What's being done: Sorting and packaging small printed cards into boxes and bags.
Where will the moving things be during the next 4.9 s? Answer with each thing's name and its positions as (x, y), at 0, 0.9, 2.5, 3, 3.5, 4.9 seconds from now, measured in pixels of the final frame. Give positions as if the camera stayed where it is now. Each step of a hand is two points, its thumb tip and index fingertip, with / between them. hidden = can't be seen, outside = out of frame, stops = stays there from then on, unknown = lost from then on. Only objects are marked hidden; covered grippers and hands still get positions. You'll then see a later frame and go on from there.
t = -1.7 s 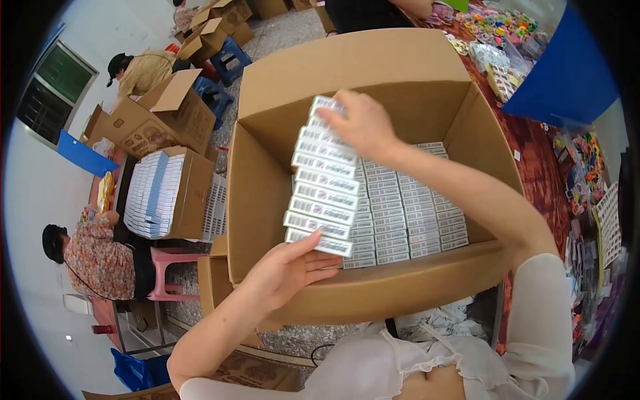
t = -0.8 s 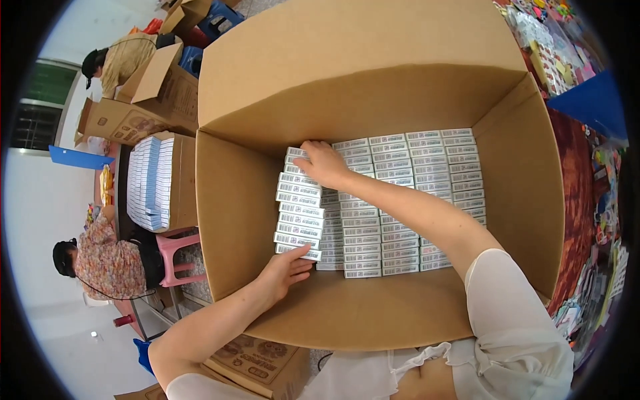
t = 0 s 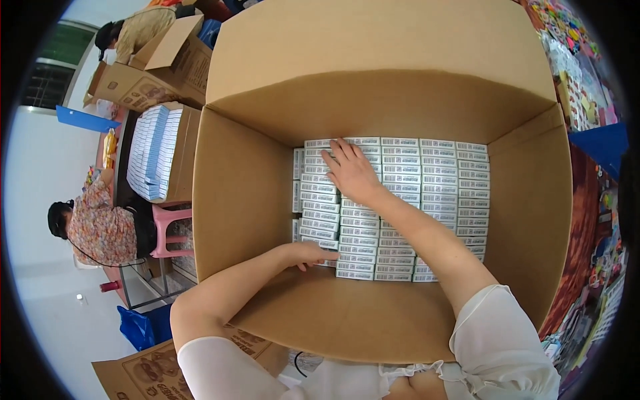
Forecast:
left hand: (341, 253)/(318, 263) (327, 260)/(332, 251) (362, 312)/(362, 306) (339, 276)/(343, 263) (346, 210)/(363, 198) outside
right hand: (329, 174)/(325, 152) (319, 220)/(315, 202) (327, 238)/(298, 231) (384, 270)/(383, 233) outside outside

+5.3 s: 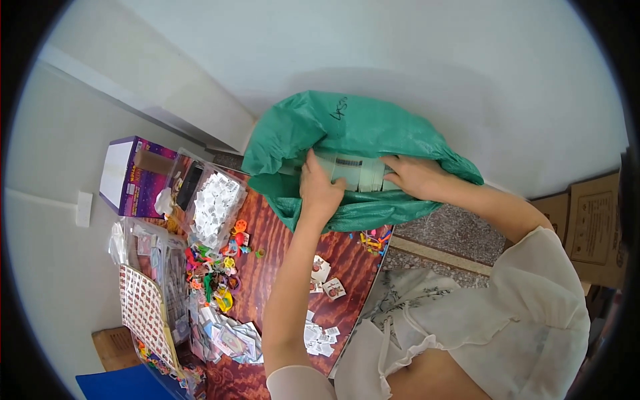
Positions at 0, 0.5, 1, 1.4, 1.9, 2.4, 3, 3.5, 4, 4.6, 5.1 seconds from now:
stack of flat mint-green cartons: (328, 168) (328, 165) (321, 162) (318, 158) (330, 158) (333, 159) (322, 160) (303, 214) (261, 298) (261, 311) (314, 335)
left hand: (341, 181)/(310, 149) (322, 171)/(308, 154) (331, 180)/(305, 153) (328, 177)/(310, 154) (335, 181)/(318, 153) (333, 180)/(316, 159) (331, 175)/(316, 156) (291, 242)/(272, 206) (292, 315)/(254, 312) (260, 329)/(258, 310) (306, 360)/(283, 331)
right hand: (385, 179)/(381, 158) (382, 174)/(381, 157) (371, 231)/(373, 219) (293, 296)/(278, 274) (272, 271)/(262, 239) (232, 279)/(226, 249) (306, 301)/(292, 284) (352, 265)/(346, 262) (293, 298)/(294, 295) (294, 352)/(295, 353) (293, 325)/(294, 322)

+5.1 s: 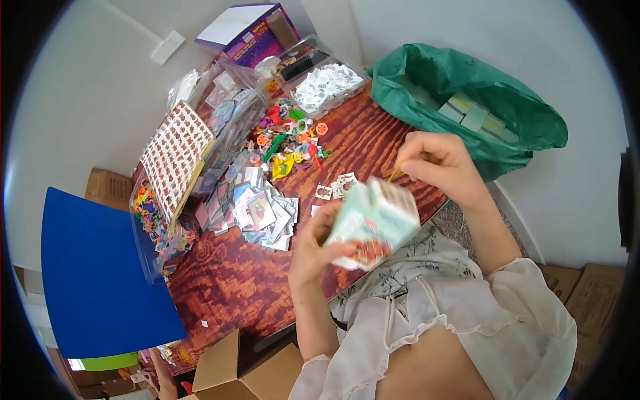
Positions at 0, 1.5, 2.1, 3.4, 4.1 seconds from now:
stack of flat mint-green cartons: (373, 225) (300, 204) (357, 135) (355, 128) (355, 122)
left hand: (353, 247)/(344, 208) (300, 219)/(290, 195) (308, 194)/(305, 178) (348, 146)/(333, 121) (346, 131)/(333, 100)
right hand: (402, 169)/(401, 170) (297, 206)/(265, 185) (357, 134)/(359, 125) (357, 134)/(352, 123) (423, 195)/(403, 183)

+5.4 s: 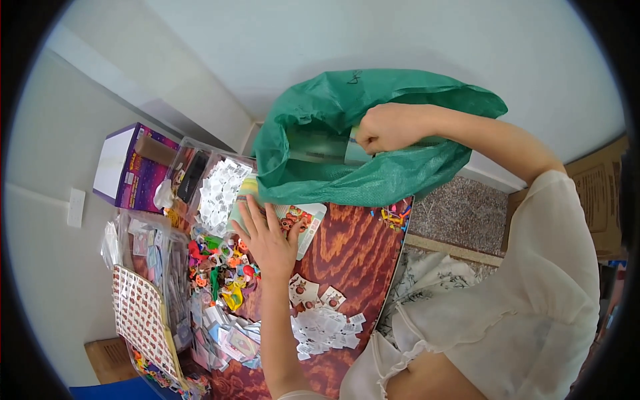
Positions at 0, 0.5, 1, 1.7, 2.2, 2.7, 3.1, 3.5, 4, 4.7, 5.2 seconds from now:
stack of flat mint-green cartons: (280, 220) (265, 219) (264, 216) (273, 226) stops
stack of flat mint-green cartons: (359, 148) (351, 150) (361, 107) (359, 242) (253, 323) (240, 336) (240, 325) (247, 292) (289, 290) (274, 325) (217, 371)
left hand: (293, 221)/(264, 204) (307, 228)/(300, 208) (313, 224)/(294, 201) (339, 289)/(301, 256) (278, 323)/(258, 319) (263, 336)/(238, 336) (249, 336)/(234, 324) (272, 299)/(234, 300) (306, 300)/(274, 297) (290, 338)/(261, 333) (220, 394)/(206, 368)
right hand: (371, 155)/(376, 152) (366, 156)/(340, 152) (377, 118)/(366, 87) (363, 215)/(337, 197) (291, 314)/(289, 307) (271, 319)/(270, 315) (286, 340)/(284, 337) (287, 304)/(273, 304) (283, 267)/(258, 268) (311, 275)/(300, 286) (327, 293)/(332, 292)

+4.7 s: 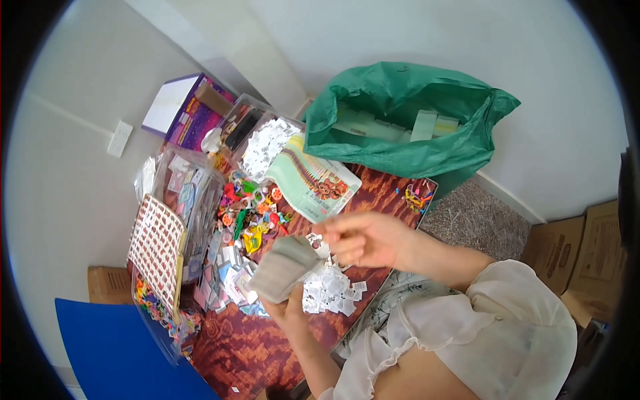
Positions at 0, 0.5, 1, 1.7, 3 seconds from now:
stack of flat mint-green cartons: (284, 268) (216, 299) (242, 324) (245, 305) (356, 218)
left hand: (294, 284)/(270, 273) (210, 321)/(207, 292) (237, 344)/(232, 325) (240, 315)/(243, 299) (356, 242)/(318, 216)
right hand: (331, 221)/(319, 228) (340, 251)/(345, 252) (224, 134)/(223, 135) (218, 208)/(197, 202) (381, 221)/(369, 193)

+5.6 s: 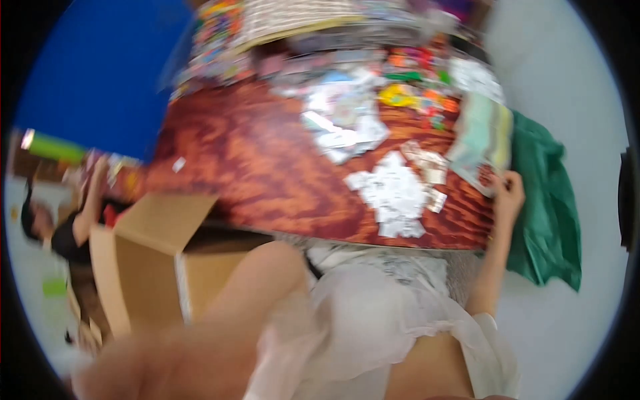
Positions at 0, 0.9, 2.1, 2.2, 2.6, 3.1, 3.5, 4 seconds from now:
single mint-green printed carton: hidden hidden (469, 197) (452, 222) (397, 228) (382, 251) (394, 229) (384, 233)
right hand: (498, 176)/(504, 179) (527, 155)/(526, 156) (483, 200)/(487, 189) (468, 218)/(473, 205) (412, 232)/(419, 222) (390, 236)/(393, 216) (399, 238)/(405, 229) (404, 237)/(402, 232)

